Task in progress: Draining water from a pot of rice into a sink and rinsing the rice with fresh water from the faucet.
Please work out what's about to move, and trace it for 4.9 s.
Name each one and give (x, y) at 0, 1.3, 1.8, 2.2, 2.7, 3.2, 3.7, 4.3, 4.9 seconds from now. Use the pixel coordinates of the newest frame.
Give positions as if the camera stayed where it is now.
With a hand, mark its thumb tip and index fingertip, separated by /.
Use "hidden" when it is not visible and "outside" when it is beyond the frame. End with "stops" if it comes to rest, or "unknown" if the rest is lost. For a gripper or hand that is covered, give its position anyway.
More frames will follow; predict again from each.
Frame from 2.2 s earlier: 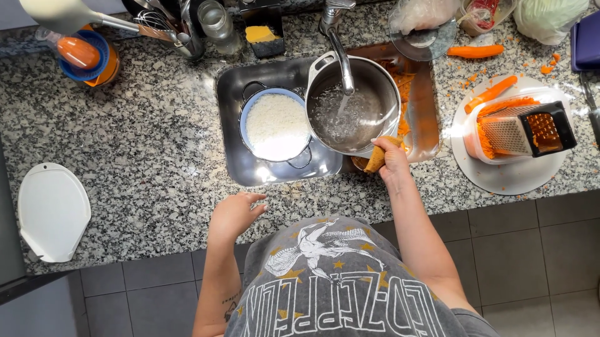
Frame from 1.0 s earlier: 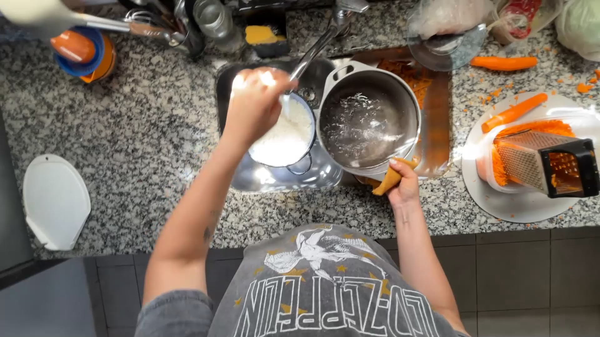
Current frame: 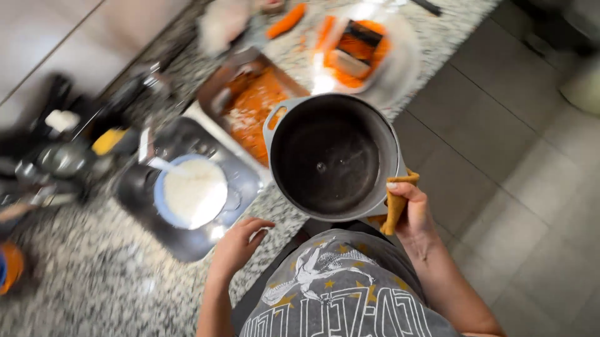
gray metal pot: (333, 157) outside outside outside outside hidden hidden hidden hidden
orange cloth: (397, 200) outside outside outside outside outside hidden hidden hidden
left hand: (266, 232)/(275, 227) outside outside outside outside (578, 98)/(561, 103) (532, 156)/(535, 157) (385, 291)/(377, 285) (198, 271)/(179, 265)
right hand: (390, 187)/(396, 186) outside outside outside outside outside (479, 98)/(475, 95) (326, 227)/(324, 228) (233, 198)/(240, 199)

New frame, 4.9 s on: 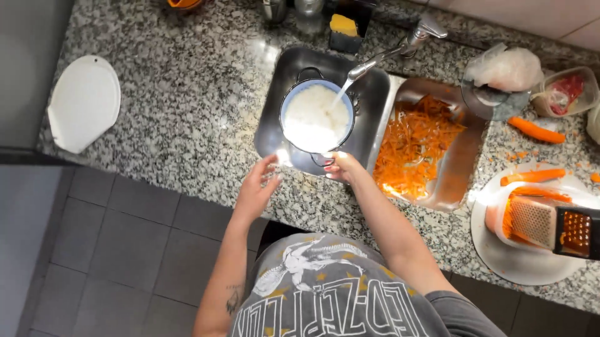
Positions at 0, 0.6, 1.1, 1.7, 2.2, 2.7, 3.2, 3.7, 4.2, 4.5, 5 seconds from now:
blue colander with rice: (317, 117) (321, 108) (325, 95) (342, 93) (315, 91) (362, 105) (347, 80) (305, 64) (308, 93) (332, 115) (371, 112)
left hand: (281, 179)/(275, 157) (290, 110)/(290, 106) (291, 121)/(286, 104) (308, 75)/(304, 76) (278, 86)/(271, 87) (321, 95)/(314, 97) (311, 71)/(303, 71) (265, 58)/(251, 60) (271, 82)/(257, 86) (295, 99)/(282, 102) (334, 92)/(331, 92)
right hand: (325, 155)/(327, 161) (336, 148)/(340, 149) (355, 139)/(357, 133) (376, 125)/(376, 127) (360, 106)/(360, 107) (404, 125)/(405, 124) (388, 104)/(388, 105) (353, 85)/(353, 86) (356, 101)/(357, 100) (380, 120)/(384, 118) (410, 134)/(418, 132)

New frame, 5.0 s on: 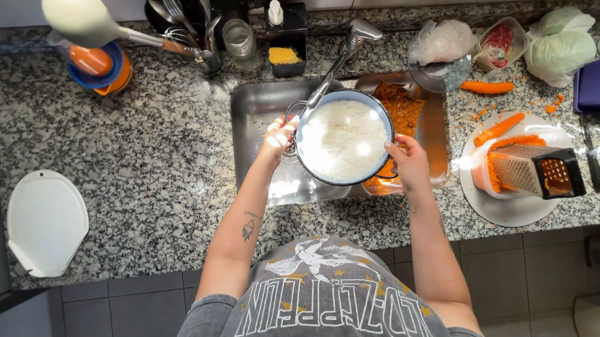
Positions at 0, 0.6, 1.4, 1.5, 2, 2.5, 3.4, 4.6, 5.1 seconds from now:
blue colander with rice: (344, 138) (290, 132) (328, 139) (316, 137) (295, 146) (297, 144) (294, 139) (341, 133) (288, 138)
left hand: (298, 120)/(295, 120) (244, 119)/(238, 118) (283, 123)/(274, 119) (271, 126)/(261, 121) (262, 132)/(247, 117) (281, 109)/(283, 92) (289, 176)/(282, 181) (300, 117)/(301, 114) (242, 127)/(243, 122)
right hand: (386, 144)/(392, 137) (334, 134)/(338, 127) (368, 143)/(374, 135) (358, 141)/(363, 133) (328, 161)/(327, 156) (310, 176)/(309, 177) (293, 97)/(299, 87) (388, 131)/(399, 134) (337, 131)/(345, 131)

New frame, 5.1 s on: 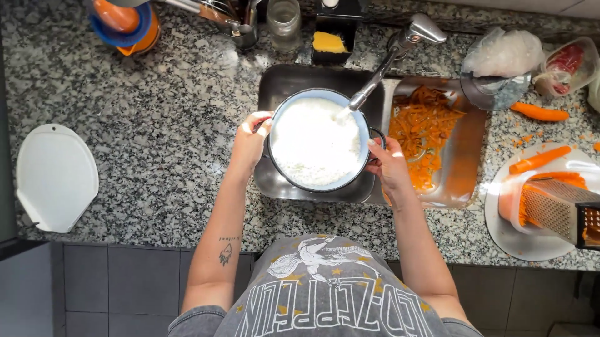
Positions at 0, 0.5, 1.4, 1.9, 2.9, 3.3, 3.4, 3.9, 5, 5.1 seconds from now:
blue colander with rice: (318, 140) (364, 154) (341, 145) (331, 131) (319, 154) (358, 137) (371, 137) (361, 128) (341, 144) (328, 141)
left hand: (273, 123)/(274, 116) (319, 134)/(320, 125) (291, 133)/(296, 118) (285, 129)/(287, 109) (275, 153)/(272, 132) (314, 127)/(315, 107) (329, 122)/(331, 104) (323, 107)/(326, 93) (298, 128)/(299, 113) (285, 129)/(286, 113)
right hand: (371, 141)/(378, 142) (416, 160)/(422, 162) (392, 149)/(401, 145) (380, 129)/(390, 124) (370, 148)/(384, 139) (410, 149)/(427, 135) (420, 151)/(439, 141) (406, 149)/(423, 140) (388, 150)/(402, 140) (375, 147)/(389, 137)

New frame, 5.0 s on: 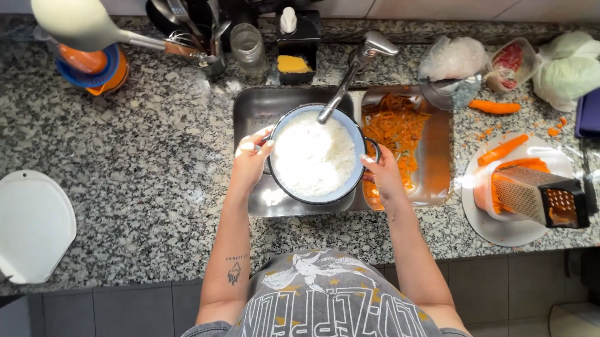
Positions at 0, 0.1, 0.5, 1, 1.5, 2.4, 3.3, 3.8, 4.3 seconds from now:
blue colander with rice: (316, 154) (303, 153) (307, 159) (327, 144) (285, 141) (331, 154) (333, 136) (296, 136) (309, 152)
left hand: (272, 144)/(272, 130) (260, 146)/(259, 132) (263, 154)/(262, 140) (284, 138)/(284, 123) (241, 142)/(238, 124) (286, 135)/(290, 127) (287, 103)/(286, 101) (244, 118)/(240, 119) (260, 134)/(256, 136)
right hand: (361, 155)/(373, 144) (349, 154)/(360, 143) (354, 159)/(366, 147) (369, 152)/(383, 141) (328, 140)/(338, 127) (378, 167)/(398, 152) (376, 162)/(394, 147) (338, 141)/(350, 128) (354, 156)/(368, 141)

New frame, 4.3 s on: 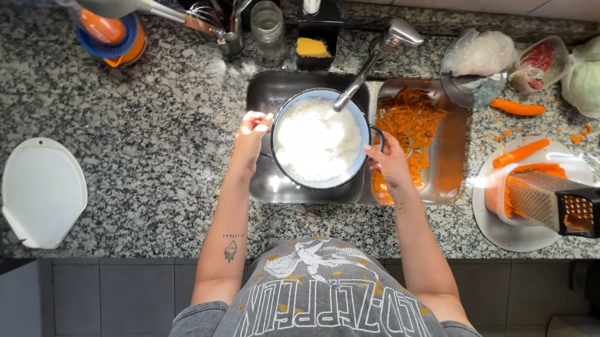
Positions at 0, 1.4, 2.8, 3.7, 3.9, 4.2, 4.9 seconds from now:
blue colander with rice: (320, 139) (338, 146) (328, 122) (301, 133) (330, 134) (337, 134) (304, 149)
left hand: (272, 117)/(267, 119) (291, 127)/(288, 131) (292, 140)/(282, 134) (258, 138)/(251, 133) (286, 136)/(280, 131) (292, 137)/(285, 132) (260, 147)/(251, 144)
right hand: (365, 147)/(381, 133) (385, 153)/(402, 140) (370, 120)/(388, 96) (347, 137)/(361, 119) (373, 140)/(390, 124) (379, 141)/(396, 125) (349, 152)/(363, 138)

